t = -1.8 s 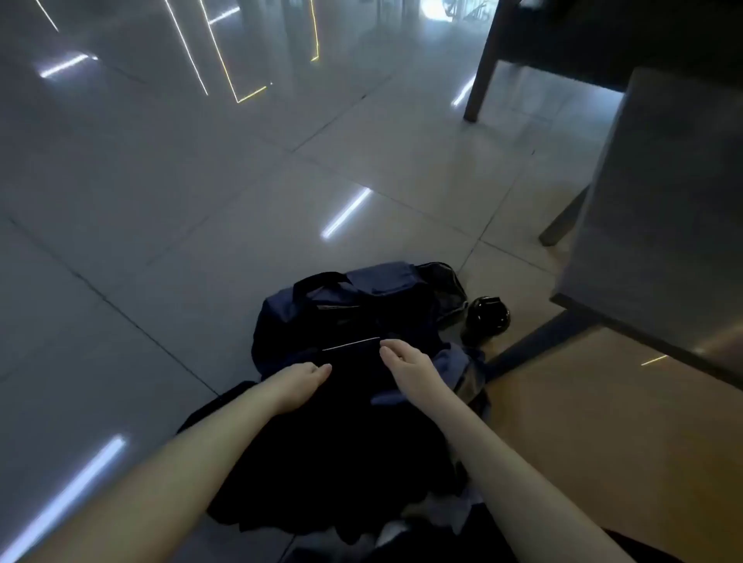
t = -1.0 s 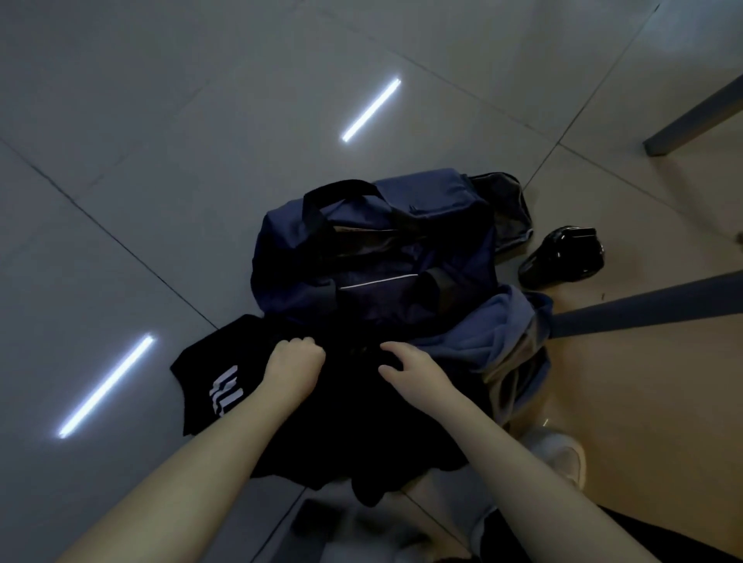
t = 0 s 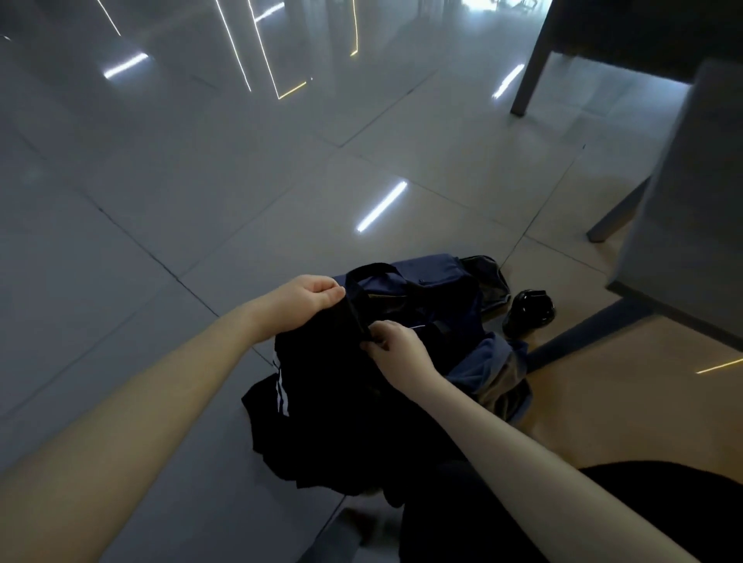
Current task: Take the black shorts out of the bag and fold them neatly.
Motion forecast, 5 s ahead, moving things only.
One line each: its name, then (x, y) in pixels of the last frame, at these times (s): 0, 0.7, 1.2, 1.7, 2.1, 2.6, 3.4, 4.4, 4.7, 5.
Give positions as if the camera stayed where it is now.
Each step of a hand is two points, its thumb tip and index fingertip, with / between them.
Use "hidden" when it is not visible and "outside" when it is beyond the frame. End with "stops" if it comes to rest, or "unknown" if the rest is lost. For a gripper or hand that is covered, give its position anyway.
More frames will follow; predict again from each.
black shorts with white stripes: (342, 400) (599, 309) outside outside outside outside outside outside outside outside
left hand: (344, 291)/(339, 310) (419, 223)/(407, 215) outside/(730, 32) outside outside (688, 183)/(680, 185) (696, 185)/(678, 194) outside (736, 133)/(736, 132) outside
right hand: (365, 342)/(367, 343) outside unknown

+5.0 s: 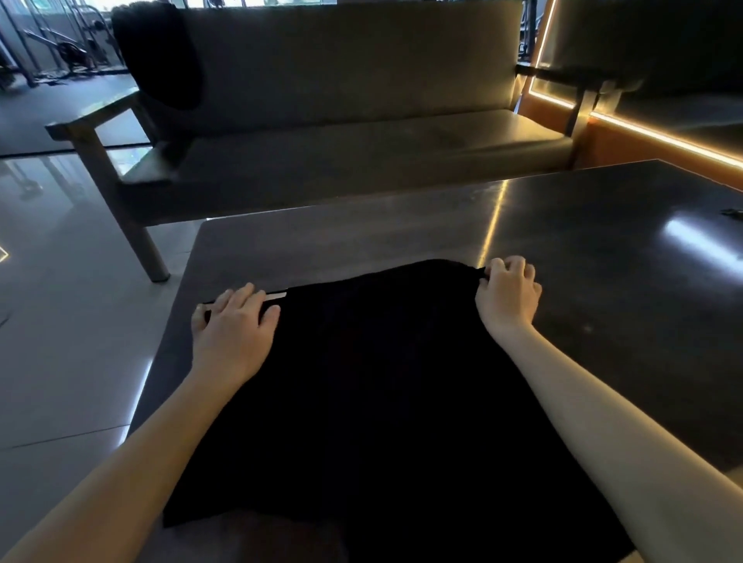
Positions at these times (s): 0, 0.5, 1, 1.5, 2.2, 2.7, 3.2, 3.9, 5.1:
black shorts with white stripes: (383, 406) (388, 406) (400, 411) (400, 417) (403, 441) (388, 470) (371, 479) (389, 447) (389, 453)
left hand: (270, 303)/(259, 284) (249, 332)/(236, 310) (189, 398)/(183, 400) (251, 404)/(238, 369) (384, 536)/(330, 521) (274, 553)/(276, 502) (192, 512)/(212, 474) (253, 427)/(219, 390) (174, 396)/(193, 380)
right hand: (489, 279)/(490, 271) (463, 294)/(467, 275) (485, 335)/(488, 316) (490, 354)/(498, 324) (574, 432)/(574, 395) (589, 468)/(588, 428) (574, 427)/(571, 396) (477, 368)/(484, 335) (528, 426)/(526, 384)

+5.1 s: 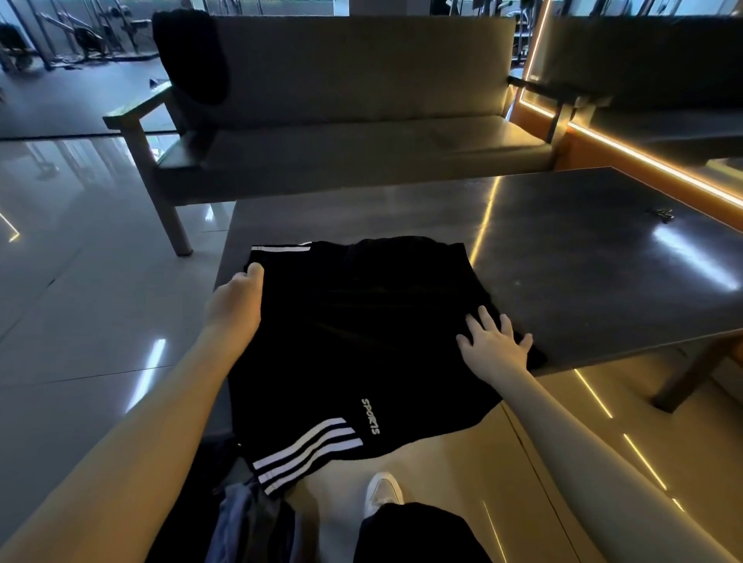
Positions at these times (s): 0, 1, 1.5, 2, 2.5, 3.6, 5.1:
black shorts with white stripes: (371, 342) (363, 342) (360, 343) (364, 349) (362, 345) (355, 298) (352, 337)
left hand: (242, 297)/(254, 288) (234, 374)/(233, 355) (280, 469)/(270, 486) (277, 472)/(276, 467) (187, 437)/(207, 406) (247, 259)/(245, 268) (238, 263)/(236, 272)
right hand: (461, 333)/(466, 312) (502, 380)/(482, 344) (505, 385)/(486, 342) (517, 387)/(486, 339) (519, 361)/(504, 349) (469, 249)/(472, 254) (475, 256)/(473, 263)

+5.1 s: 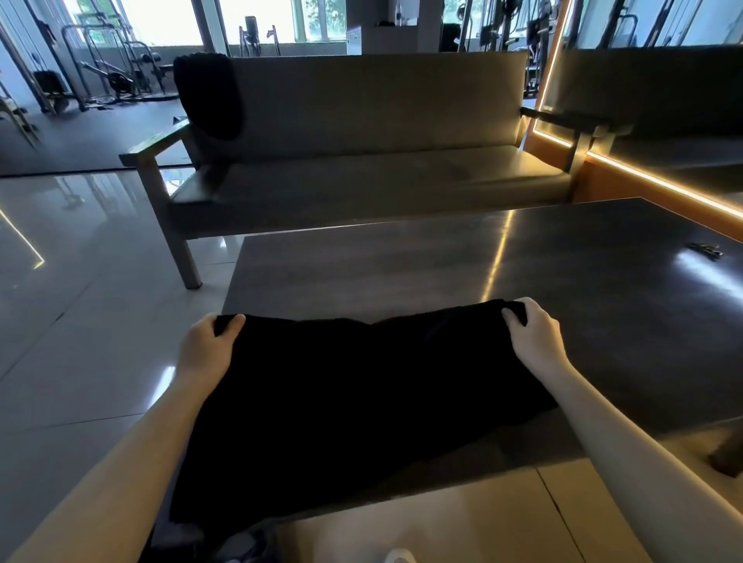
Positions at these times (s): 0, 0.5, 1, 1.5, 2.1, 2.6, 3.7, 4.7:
left hand: (240, 314)/(238, 323) (260, 325)/(238, 331) (255, 343)/(234, 316) (276, 357)/(259, 332) (282, 382)/(272, 353) (242, 457)/(207, 455) (222, 492)/(222, 461) (185, 480)/(181, 482)
right hand: (507, 306)/(504, 313) (503, 317)/(521, 318) (481, 329)/(483, 326) (474, 330)/(479, 310) (423, 381)/(431, 348) (418, 392)/(428, 363) (304, 454)/(299, 426) (311, 463)/(303, 444)

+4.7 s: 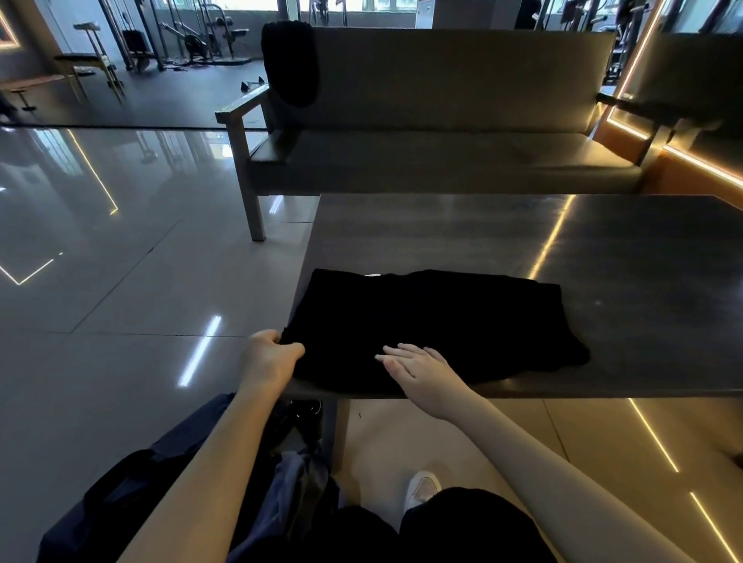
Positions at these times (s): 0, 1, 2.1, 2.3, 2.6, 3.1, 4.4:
black shorts with white stripes: (430, 325) (428, 332) (430, 319) (431, 319) (435, 317) (442, 317) (434, 323)
left hand: (296, 353)/(291, 355) (288, 380)/(292, 375) (303, 293)/(299, 300) (308, 300)/(300, 302) (313, 283)/(301, 282) (402, 332)/(398, 309) (440, 337)/(431, 309)
right hand: (387, 358)/(376, 349) (462, 382)/(472, 338) (523, 359)/(535, 354) (537, 348)/(537, 348) (543, 331)/(550, 354) (421, 342)/(414, 325) (556, 326)/(556, 323)

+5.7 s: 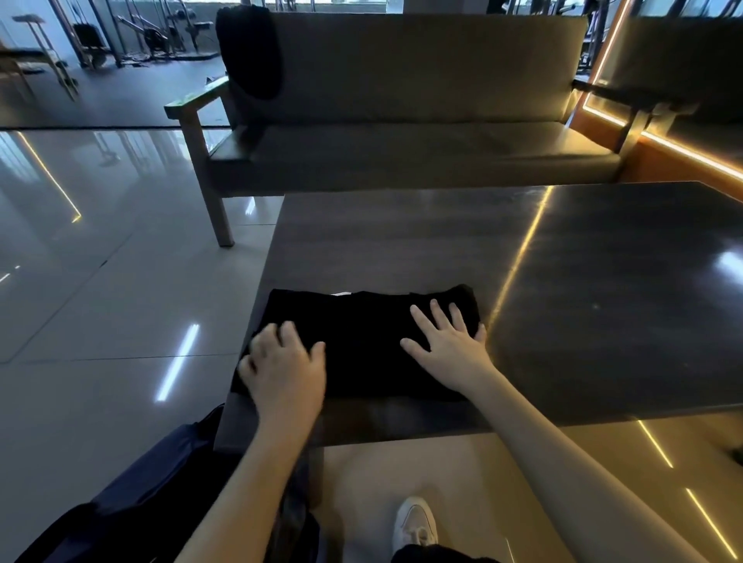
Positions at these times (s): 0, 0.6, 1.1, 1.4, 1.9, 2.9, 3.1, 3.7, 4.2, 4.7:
black shorts with white stripes: (366, 345) (370, 345) (370, 344) (380, 343) (334, 360) (326, 365) (323, 364) (389, 363) (385, 369) (395, 370)
left hand: (319, 340)/(287, 320) (332, 330)/(321, 296) (396, 360)/(402, 328) (351, 350)/(348, 328) (277, 314)/(312, 328) (312, 360)/(300, 328) (310, 359)/(295, 324) (344, 338)/(322, 341) (324, 313)/(322, 322) (353, 338)/(336, 329)
right hand: (404, 336)/(413, 302) (440, 325)/(488, 306) (442, 321)/(464, 323) (427, 286)/(447, 286) (321, 309)/(324, 315) (322, 331)/(327, 301) (316, 344)/(316, 313) (402, 288)/(410, 279) (416, 295)/(421, 296) (408, 332)/(430, 327)

